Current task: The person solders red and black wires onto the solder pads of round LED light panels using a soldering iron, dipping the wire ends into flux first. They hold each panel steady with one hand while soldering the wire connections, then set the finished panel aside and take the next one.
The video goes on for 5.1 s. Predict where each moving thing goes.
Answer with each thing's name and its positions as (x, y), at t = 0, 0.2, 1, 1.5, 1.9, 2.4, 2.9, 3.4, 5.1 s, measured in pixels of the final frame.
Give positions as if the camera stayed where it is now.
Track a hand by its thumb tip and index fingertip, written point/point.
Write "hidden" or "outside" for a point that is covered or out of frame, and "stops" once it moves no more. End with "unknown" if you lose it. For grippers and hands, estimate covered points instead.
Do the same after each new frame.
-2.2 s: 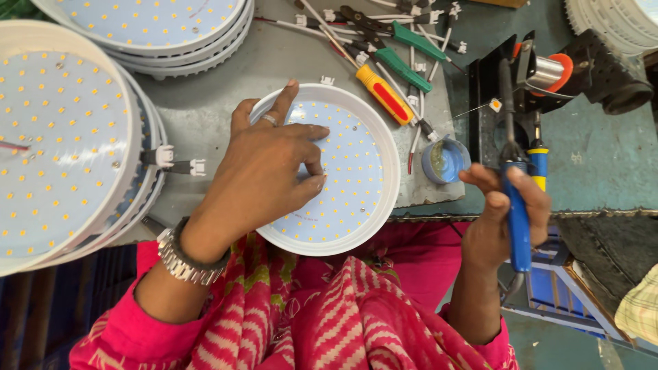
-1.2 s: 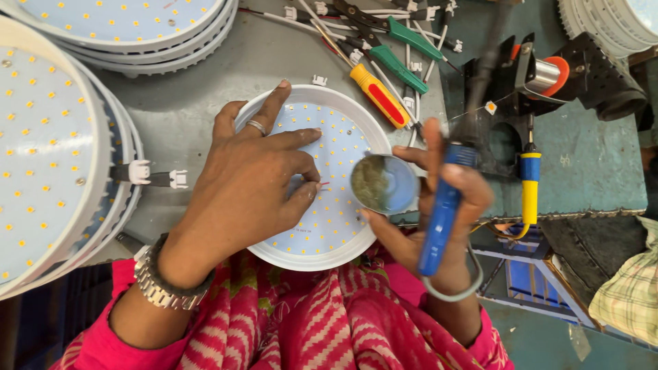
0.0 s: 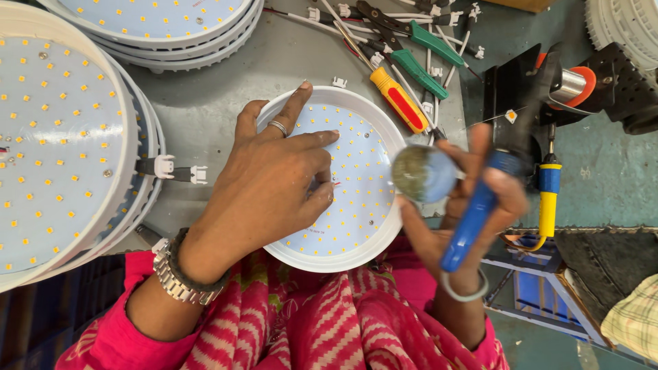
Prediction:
blue-handled soldering iron: (502, 173) (548, 178) (550, 229) (457, 248) (451, 245) (475, 237) (466, 236) (485, 237) (495, 153)
small blue flux cup: (424, 174) (468, 177) (474, 183) stops
right hand: (396, 200)/(482, 177) (437, 197)/(531, 190) (529, 263)/(559, 229) (459, 257)/(462, 242) (448, 249)/(453, 234) (465, 239)/(468, 222) (452, 236)/(454, 219) (478, 234)/(486, 216) (515, 210)/(514, 177)

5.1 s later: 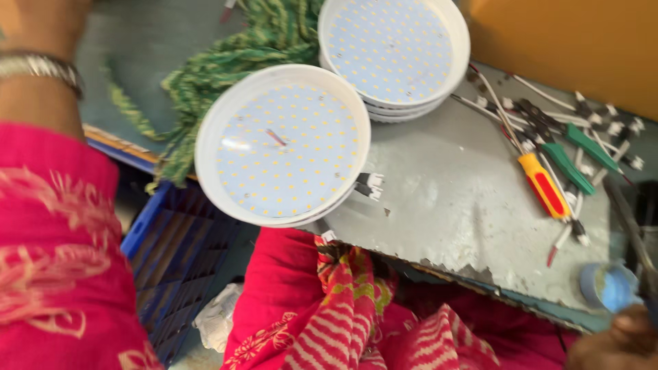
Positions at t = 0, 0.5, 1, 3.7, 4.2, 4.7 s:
blue-handled soldering iron: (643, 262) (635, 318) (638, 347) outside outside outside
stack of round white LED panels: (285, 145) (285, 145) (290, 163) (490, 213) stops
right hand: outside outside outside/(651, 347) outside/(646, 328) (632, 369)/(634, 324) (628, 366)/(624, 320)

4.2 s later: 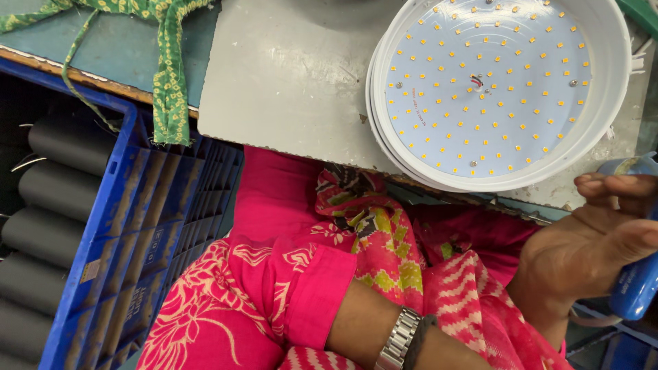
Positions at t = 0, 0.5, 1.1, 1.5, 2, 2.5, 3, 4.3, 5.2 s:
blue-handled soldering iron: (637, 283) (626, 283) (653, 158) (597, 110) (558, 152) (609, 108) (641, 59) outside (653, 63)
small blue flux cup: (627, 168) (627, 168) (627, 168) (627, 168) (627, 168) (627, 168) (627, 168) (627, 168) (532, 106)
stack of round white LED panels: (491, 86) (491, 86) (491, 86) (480, 83) (464, 101) (456, 109) (454, 95) (457, 86) (466, 87)
right hand: (640, 248)/(651, 204) (636, 244)/(639, 200) (616, 199)/outside (511, 163)/(590, 121) (470, 186)/(549, 166) (521, 164)/(605, 122) (539, 121)/(643, 66) (589, 211)/outside (482, 140)/(636, 77)

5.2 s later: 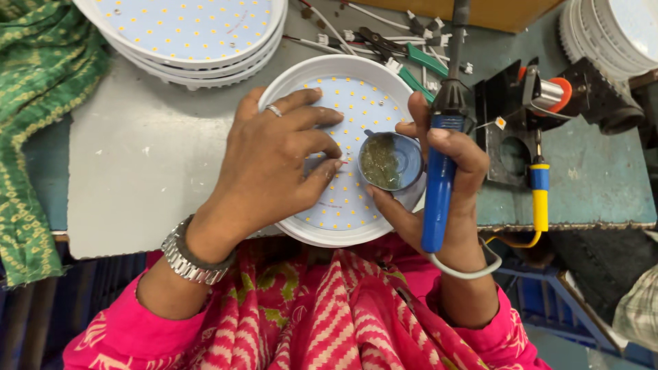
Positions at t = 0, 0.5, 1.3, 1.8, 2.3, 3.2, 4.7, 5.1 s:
blue-handled soldering iron: (446, 125) (427, 128) (451, 138) (550, 162) (540, 174) (493, 210) (477, 219) (487, 215)
small blue flux cup: (391, 161) (380, 159) (397, 162) (481, 166) (476, 181) stops
right hand: (368, 188)/(438, 141) (357, 186)/(410, 147) (376, 190)/(442, 154) (454, 186)/(538, 171) (456, 191)/(528, 181) (496, 212)/(501, 203) (451, 207)/(464, 196) (468, 208)/(485, 193)

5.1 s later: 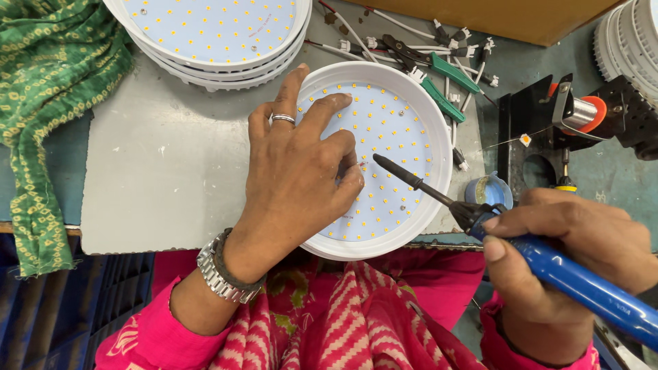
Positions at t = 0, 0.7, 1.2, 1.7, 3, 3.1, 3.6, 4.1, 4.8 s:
blue-handled soldering iron: (509, 242) (482, 159) (487, 201) (494, 195) (474, 176) (451, 192) (500, 169) (465, 157) (568, 216)
stack of round white LED panels: (362, 161) (361, 177) (328, 170) (295, 151) (345, 186) (343, 183) (350, 173) (347, 163) (335, 155)
left hand: (353, 169)/(339, 172) (351, 219)/(338, 188) (278, 240)/(258, 229) (250, 92)/(246, 83) (349, 196)/(352, 186) (346, 198)/(348, 187) (338, 175)/(334, 165) (332, 165)/(327, 160) (318, 155)/(318, 144)
right hand: (488, 231)/(507, 216) (450, 189)/(469, 162) (459, 239)/(479, 202) (469, 235)/(486, 191) (435, 201)/(461, 190) (425, 212)/(453, 204) (419, 191)/(494, 172) (401, 197)/(468, 163) (509, 245)/(559, 220)

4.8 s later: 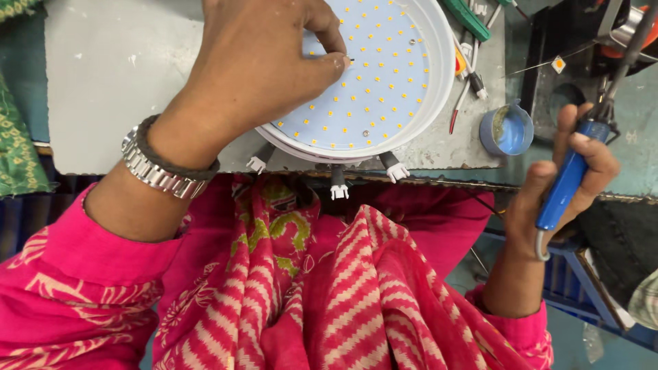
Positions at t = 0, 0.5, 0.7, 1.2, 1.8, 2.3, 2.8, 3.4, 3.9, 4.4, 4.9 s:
blue-handled soldering iron: (591, 134) (575, 115) (606, 112) outside outside outside (642, 101) (654, 132) (585, 126) (613, 72) (640, 63)
small blue flux cup: (507, 131) (507, 131) (515, 128) (428, 69) (407, 70) (460, 59) (538, 111) (535, 131) hidden hidden hidden
stack of round white LED panels: (350, 66) (350, 72) (352, 80) (363, 81) (360, 78) (361, 80) (365, 79) (374, 82) (367, 86) stops
left hand: (331, 65)/(332, 53) (337, 70)/(331, 71) (347, 87)/(339, 91) (351, 81)/(344, 79) (352, 78)/(345, 76) (351, 80)/(342, 85) (348, 76)/(347, 79) (363, 85)/(347, 84) (354, 89)/(341, 87) stops
right hand: (524, 166)/(581, 140) (473, 150)/(552, 126) (488, 145)/(597, 123) (410, 115)/(511, 16) (395, 115)/(477, 12) (442, 112)/(566, 19) (504, 142)/(617, 113) (570, 161)/(630, 150) (620, 129)/(591, 117) (549, 65)/(533, 51) (559, 59)/(541, 43)

